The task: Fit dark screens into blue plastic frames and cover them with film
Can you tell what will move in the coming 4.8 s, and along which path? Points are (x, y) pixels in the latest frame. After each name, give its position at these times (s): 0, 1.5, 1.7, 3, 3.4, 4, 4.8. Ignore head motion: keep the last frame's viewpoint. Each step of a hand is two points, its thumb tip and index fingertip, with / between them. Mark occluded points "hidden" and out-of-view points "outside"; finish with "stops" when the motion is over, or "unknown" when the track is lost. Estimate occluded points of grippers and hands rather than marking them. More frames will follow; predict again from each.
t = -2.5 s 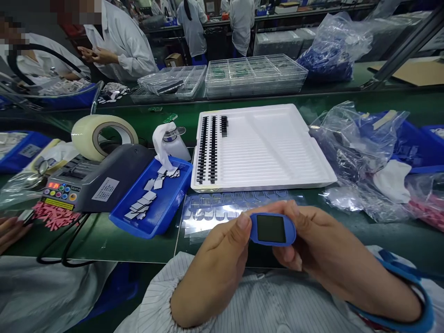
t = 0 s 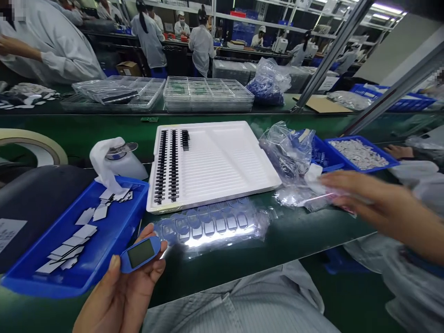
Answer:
blue plastic frame with dark screen: (141, 253) (140, 258) (155, 253) (163, 252) (140, 269) outside (181, 249)
clear strip of blue film covers: (210, 228) (246, 227) (301, 196) (306, 226) (275, 234) (205, 252) (203, 259)
left hand: (125, 248)/(141, 233) (118, 257)/(135, 237) (138, 249)/(152, 233) (152, 244)/(162, 232) (116, 264)/(135, 241) outside/(25, 305) (169, 249)/(180, 234)

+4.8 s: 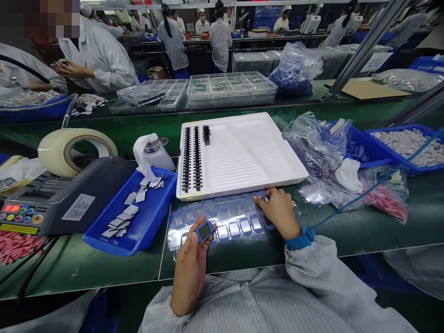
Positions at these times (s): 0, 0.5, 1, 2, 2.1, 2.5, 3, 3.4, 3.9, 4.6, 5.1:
blue plastic frame with dark screen: (204, 231) (206, 237) (207, 237) (209, 236) (209, 236) (203, 231) (157, 279) (109, 312) (250, 201) (256, 196) (257, 196)
clear strip of blue film covers: (219, 208) (219, 207) (221, 209) (215, 215) (215, 214) (209, 198) (242, 187) (234, 223) (234, 223) (242, 213) (241, 211)
left hand: (194, 230)/(203, 218) (197, 236)/(207, 224) (197, 238)/(207, 224) (203, 237)/(209, 223) (203, 237)/(210, 223) (195, 233)/(202, 218) (139, 292)/(148, 264) outside/(103, 284) (240, 195)/(252, 192) (248, 190)/(257, 188) (248, 191)/(258, 188)
right hand: (257, 195)/(266, 195) (260, 195)/(264, 196) (257, 200)/(262, 199) (252, 205)/(255, 188) (251, 207)/(255, 184) (229, 190)/(244, 187) unknown

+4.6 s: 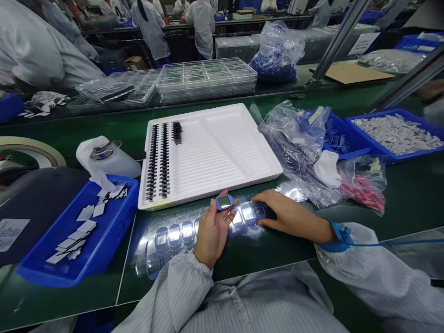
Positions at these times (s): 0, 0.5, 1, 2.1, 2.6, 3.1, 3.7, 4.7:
blue plastic frame with dark screen: (224, 202) (225, 202) (225, 202) (228, 209) (229, 210) (237, 226) (236, 232) (254, 252)
single blue-edged film cover: hidden (259, 214) (272, 195) (229, 207) (229, 209) (237, 224) (236, 231) (254, 247)
left hand: (215, 197)/(227, 192) (216, 196)/(228, 192) (216, 198)/(228, 192) (216, 202)/(231, 202) (217, 204)/(232, 198) unknown
right hand: (260, 220)/(252, 202) (274, 203)/(253, 208) (276, 195)/(259, 195) (239, 208)/(227, 203) (236, 214)/(223, 201) (246, 221)/(242, 214) (240, 222)/(244, 226) (267, 248)/(276, 248)

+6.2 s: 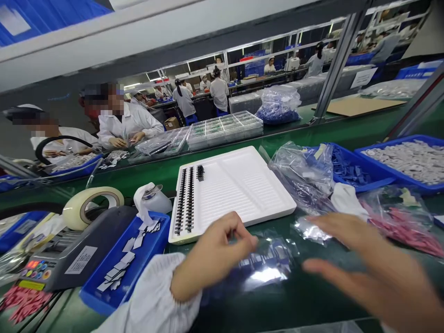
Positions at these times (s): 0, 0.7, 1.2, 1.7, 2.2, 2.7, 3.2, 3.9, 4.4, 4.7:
dark rectangular screen: hidden (264, 278) (272, 295) (272, 291) (275, 288) (274, 279) (266, 269) (270, 280) (265, 282) (268, 285)
left hand: (254, 230)/(243, 239) (266, 296)/(268, 263) outside/(273, 275) outside/(274, 283) (292, 331)/(275, 285) (288, 311)/(275, 274) (275, 273)/(273, 263) (263, 272)/(269, 255) (262, 293)/(260, 252) (269, 307)/(255, 253)
right hand: (303, 269)/(299, 236) (270, 296)/(277, 292) (293, 269)/(314, 306) (298, 268)/(304, 293) (285, 271)/(289, 289) (301, 294)/(301, 321) (315, 218)/(319, 220) (284, 297)/(286, 271) (282, 295)/(292, 257) (283, 273)/(292, 267)

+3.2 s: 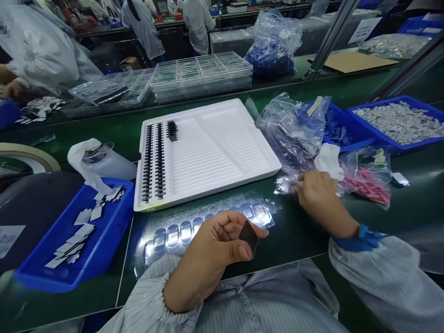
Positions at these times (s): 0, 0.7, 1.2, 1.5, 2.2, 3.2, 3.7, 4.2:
dark rectangular screen: (249, 238) (256, 253) (249, 256) (253, 261) (255, 253) (232, 233) (239, 242) (234, 262)
left hand: (262, 244)/(256, 229) (248, 248)/(252, 221) (247, 275)/(243, 218) (254, 287)/(237, 221) (265, 291)/(237, 222) (232, 240)/(222, 203) (227, 228)/(236, 208) (229, 258)/(206, 209)
right hand: (297, 178)/(300, 180) (271, 270)/(280, 245) (270, 270)/(294, 230) (273, 245)/(290, 241) (269, 238)/(286, 250) (310, 201)/(315, 206) (279, 233)/(283, 201) (257, 284)/(242, 227)

